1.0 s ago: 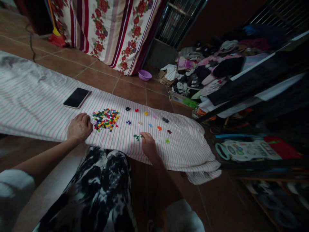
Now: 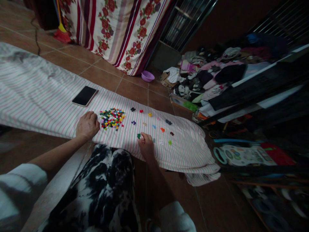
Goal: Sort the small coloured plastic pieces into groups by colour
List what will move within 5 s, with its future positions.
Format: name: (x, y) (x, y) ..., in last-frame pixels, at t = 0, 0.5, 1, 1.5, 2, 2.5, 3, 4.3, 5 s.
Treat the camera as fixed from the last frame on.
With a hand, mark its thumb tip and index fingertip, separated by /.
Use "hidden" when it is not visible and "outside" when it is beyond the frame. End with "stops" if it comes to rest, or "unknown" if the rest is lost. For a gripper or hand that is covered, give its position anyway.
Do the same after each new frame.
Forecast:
small red plastic piece: (123, 126) (123, 126) (123, 126) (124, 125) (123, 125) (130, 121) (142, 114) stops
right hand: (140, 140)/(140, 133) (137, 138)/(136, 133) (135, 134)/(132, 131) (123, 127)/(121, 125) (123, 127)/(121, 124) (129, 123)/(127, 120) (143, 116)/(140, 115) (126, 119)/(122, 118) (117, 122)/(114, 122)

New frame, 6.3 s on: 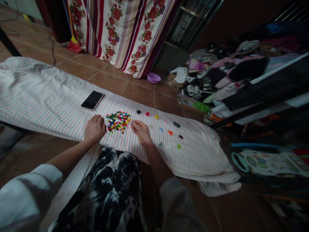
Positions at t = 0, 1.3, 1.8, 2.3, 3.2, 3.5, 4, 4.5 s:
small white plastic piece: (131, 122) (170, 146) stops
right hand: (132, 123)/(133, 122) (166, 149)/(166, 148) (165, 148)/(164, 147) (165, 149)/(164, 146) (165, 148)/(164, 145) (166, 148)/(165, 146) (158, 146)/(156, 143) (125, 135)/(123, 131)

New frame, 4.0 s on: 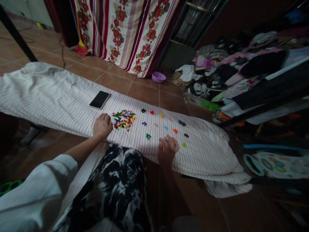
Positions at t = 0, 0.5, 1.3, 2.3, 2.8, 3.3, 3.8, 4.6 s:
small yellow plastic piece: hidden (123, 126) (122, 125) (142, 121) (164, 120) (162, 117) stops
right hand: (162, 143)/(160, 140) (131, 132)/(128, 129) (121, 123)/(120, 122) (143, 123)/(140, 120) (164, 120)/(161, 117) stops

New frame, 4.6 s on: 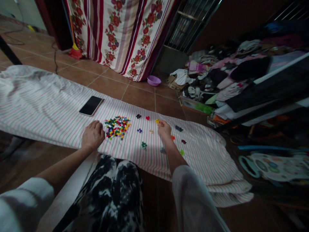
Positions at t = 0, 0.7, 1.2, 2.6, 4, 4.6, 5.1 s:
small yellow plastic piece: hidden hidden (127, 127) (148, 122) (156, 123) stops
right hand: (159, 125)/(158, 121) (145, 124)/(142, 123) (129, 130)/(125, 129) (149, 124)/(146, 121) (158, 128)/(154, 126) (154, 127)/(149, 125) (136, 126)/(131, 125)

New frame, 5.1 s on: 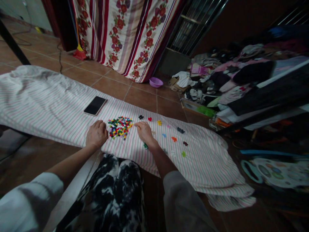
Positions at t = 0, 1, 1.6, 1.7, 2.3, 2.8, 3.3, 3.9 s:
small yellow plastic piece: (131, 125) (133, 125) (150, 123) (155, 124) (160, 126) stops
right hand: (139, 126)/(134, 125) (134, 125)/(132, 124) (151, 124)/(148, 122) (156, 125)/(153, 123) (162, 127)/(160, 125) (161, 130)/(157, 128) stops

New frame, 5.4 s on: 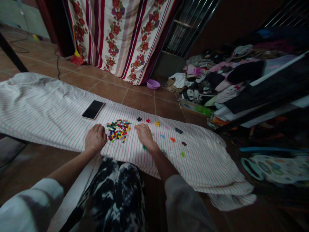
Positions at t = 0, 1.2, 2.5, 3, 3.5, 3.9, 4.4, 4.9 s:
small pink plastic piece: hidden (128, 128) (128, 131) (157, 128) (166, 128) stops
right hand: (138, 129)/(133, 127) (130, 127)/(126, 126) (128, 135)/(125, 133) (158, 129)/(154, 127) (168, 131)/(164, 128) (167, 134)/(161, 132) (167, 132)/(163, 128) (153, 130)/(148, 128)

